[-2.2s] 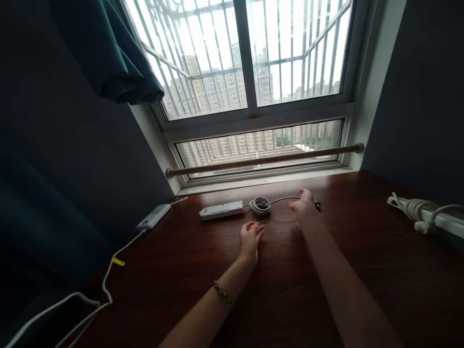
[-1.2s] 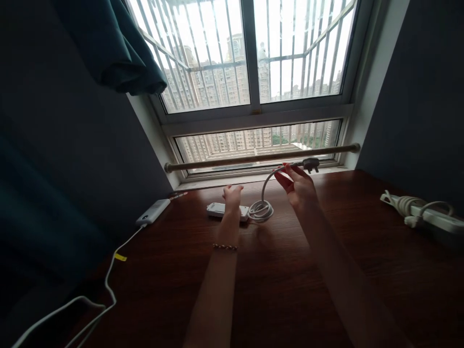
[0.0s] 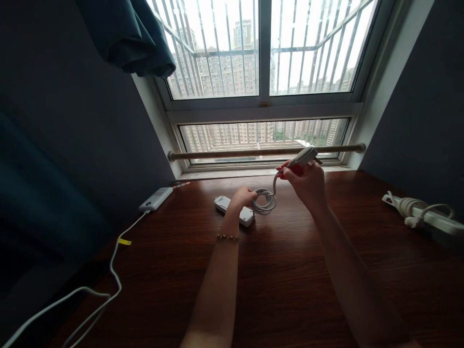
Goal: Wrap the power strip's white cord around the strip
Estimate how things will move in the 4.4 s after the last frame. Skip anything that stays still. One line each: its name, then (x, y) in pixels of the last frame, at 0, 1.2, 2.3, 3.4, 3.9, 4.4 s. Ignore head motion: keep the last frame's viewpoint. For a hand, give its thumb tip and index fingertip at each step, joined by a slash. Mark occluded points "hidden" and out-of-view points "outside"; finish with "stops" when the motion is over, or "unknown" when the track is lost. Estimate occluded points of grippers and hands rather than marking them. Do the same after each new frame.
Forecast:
left hand: (257, 198)/(257, 200) (256, 192)/(256, 193) (259, 191)/(257, 178) (260, 189)/(252, 184) (263, 199)/(260, 197) (266, 194)/(264, 184)
right hand: (283, 169)/(280, 167) (288, 171)/(292, 173) (276, 177)/(278, 181) (277, 182)/(276, 183) (273, 182)/(274, 183) (265, 185)/(269, 187)

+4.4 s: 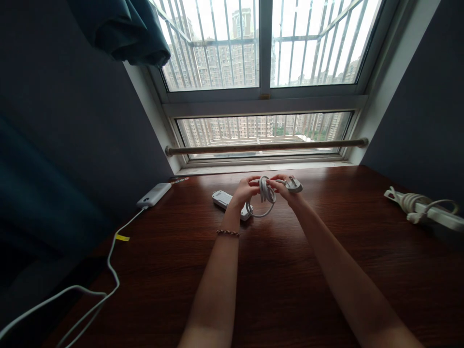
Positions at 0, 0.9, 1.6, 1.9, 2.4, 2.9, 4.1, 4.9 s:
white power strip with blue sockets and cord: (231, 205) (231, 205) (231, 204) (232, 204) (232, 204) (232, 205) (232, 205) (247, 192)
left hand: (266, 189)/(264, 179) (265, 192)/(261, 177) (266, 190)/(262, 175) (265, 190)/(264, 176) (260, 195)/(266, 180) (251, 195)/(255, 177) (236, 221)/(245, 204) (237, 163)/(253, 175)
right hand: (265, 181)/(269, 182) (269, 176)/(274, 183) (264, 193)/(266, 190) (262, 193)/(266, 191) (265, 196)/(263, 193) (266, 197)/(263, 195) (326, 180)/(326, 177) (328, 184)/(327, 176)

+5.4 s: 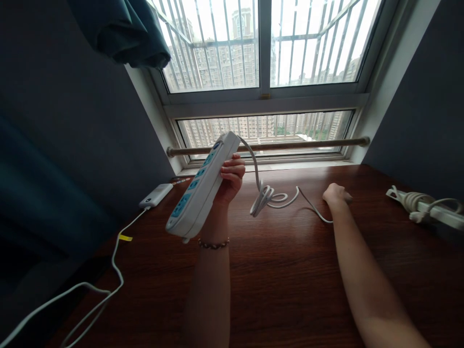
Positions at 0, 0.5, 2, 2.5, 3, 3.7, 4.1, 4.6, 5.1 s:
white power strip with blue sockets and cord: (204, 187) (194, 188) (163, 198) (97, 195) (159, 200) (291, 208) (280, 167) (237, 162) (245, 191)
left hand: (229, 158)/(230, 154) (225, 158)/(224, 149) (184, 157)/(193, 158) unknown

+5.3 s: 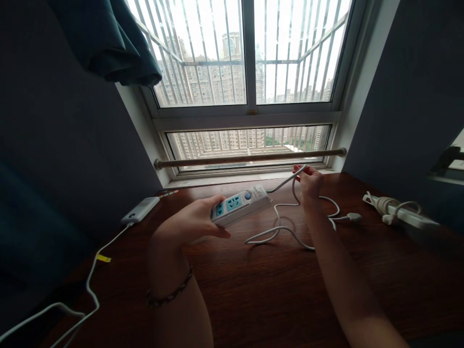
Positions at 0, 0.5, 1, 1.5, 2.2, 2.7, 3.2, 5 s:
white power strip with blue sockets and cord: (235, 206) (237, 181) (209, 178) (241, 204) (249, 180) (222, 181) (252, 209) (227, 177)
left hand: (230, 232)/(233, 209) (242, 206)/(231, 183) (224, 185)/(201, 183) (240, 224)/(237, 208) (253, 205)/(246, 181) (231, 194)/(215, 180) (249, 227)/(251, 205) (236, 175)/(227, 176)
right hand: (295, 165)/(296, 165) (274, 169)/(269, 173) (237, 205)/(244, 208) (248, 193)/(251, 191) (247, 187)/(253, 195) (247, 208)/(252, 213) (252, 201)/(255, 199) (238, 213)/(246, 214)

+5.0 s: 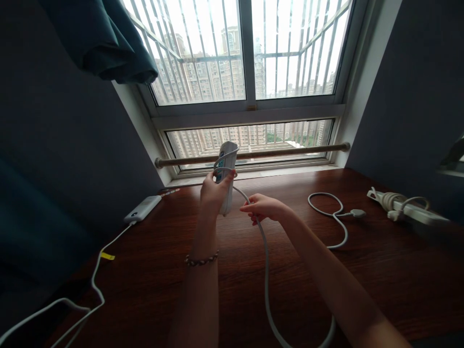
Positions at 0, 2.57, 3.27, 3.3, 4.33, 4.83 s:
white power strip with blue sockets and cord: (225, 174) (248, 179) (226, 159) (225, 160) (263, 195) (269, 217)
left hand: (234, 172)/(225, 174) (247, 178)/(255, 185) (232, 172)/(223, 180) (231, 173)/(220, 180) (246, 204)/(253, 185) (246, 221)/(256, 196)
right hand: (238, 211)/(245, 212) (255, 174)/(256, 187) (263, 205)/(264, 199) (266, 204)/(266, 201) (272, 178)/(270, 178) (270, 186)/(268, 187)

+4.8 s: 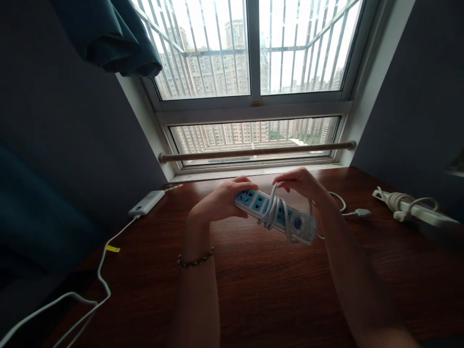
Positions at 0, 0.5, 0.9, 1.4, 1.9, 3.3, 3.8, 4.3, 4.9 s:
white power strip with blue sockets and cord: (274, 214) (285, 173) (247, 157) (255, 168) (265, 175) (282, 153) (240, 159) (259, 173) (274, 216)
left hand: (251, 217)/(262, 193) (269, 191)/(264, 173) (251, 170)/(237, 168) (251, 182)/(239, 167) (265, 184)/(255, 191) (273, 175)/(263, 163) (244, 169)/(229, 167) (257, 180)/(246, 173) (255, 219)/(263, 186)

